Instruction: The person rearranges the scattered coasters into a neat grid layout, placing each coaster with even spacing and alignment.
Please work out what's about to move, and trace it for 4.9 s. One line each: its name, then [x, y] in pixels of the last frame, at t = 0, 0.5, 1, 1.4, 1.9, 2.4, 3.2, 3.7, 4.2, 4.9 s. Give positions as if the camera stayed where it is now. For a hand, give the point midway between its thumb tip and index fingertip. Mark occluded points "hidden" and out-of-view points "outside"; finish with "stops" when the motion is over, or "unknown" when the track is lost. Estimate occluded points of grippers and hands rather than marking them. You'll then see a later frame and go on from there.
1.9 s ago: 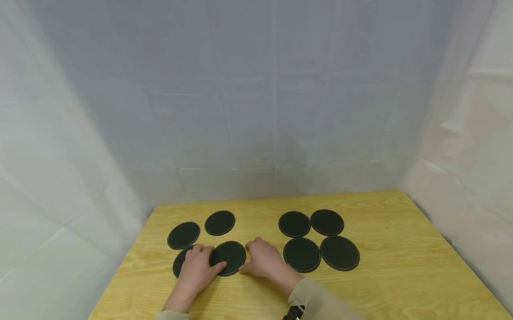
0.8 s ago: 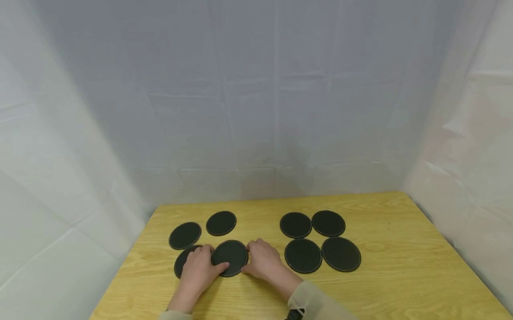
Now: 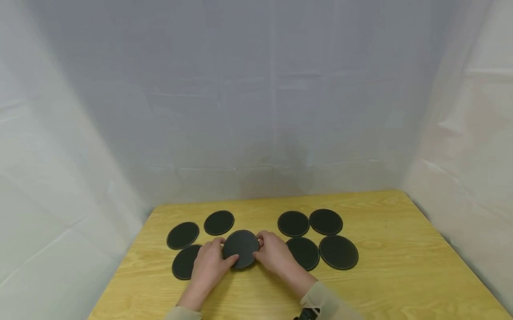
round black coaster: [241, 249] [258, 245] [264, 250] stops
left hand: [226, 246] [243, 243] [247, 247] [247, 249] [247, 249] [247, 250] [247, 250] [247, 251] [247, 250] [235, 236]
right hand: [248, 242] [265, 238] [270, 243] [270, 244] [269, 245] [269, 245] [270, 245] [270, 245] [271, 245] [261, 233]

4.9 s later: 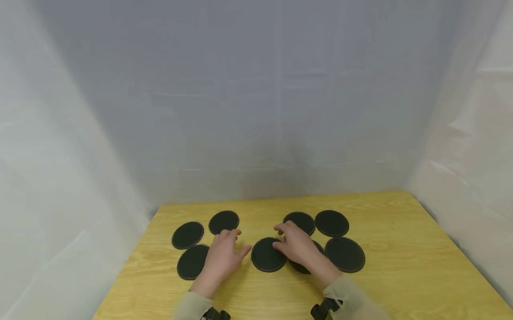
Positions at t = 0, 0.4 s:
left hand: [240, 236] [225, 224]
right hand: [266, 234] [254, 225]

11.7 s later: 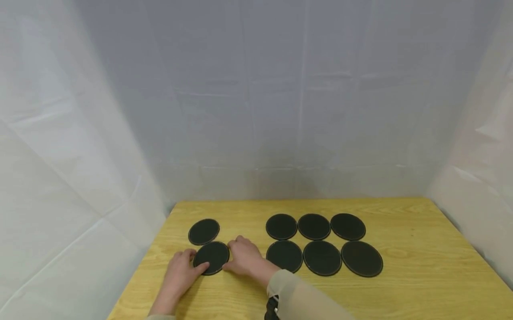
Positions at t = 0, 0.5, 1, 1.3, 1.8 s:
round black coaster: [211, 258] [211, 258] [213, 258] [213, 257] [224, 249]
left hand: [198, 254] [198, 254] [199, 254] [200, 253] [208, 246]
right hand: [221, 254] [221, 255] [222, 254] [223, 252] [233, 243]

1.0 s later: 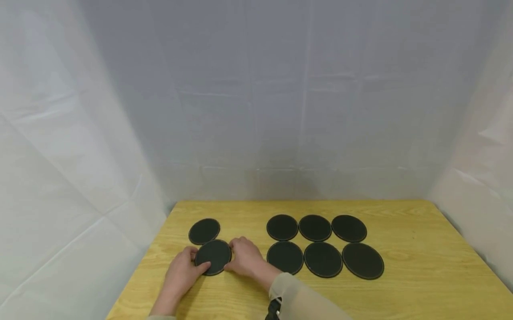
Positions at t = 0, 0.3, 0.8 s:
round black coaster: [213, 258] [214, 257] [225, 250]
left hand: [200, 254] [200, 253] [209, 246]
right hand: [222, 254] [223, 252] [234, 244]

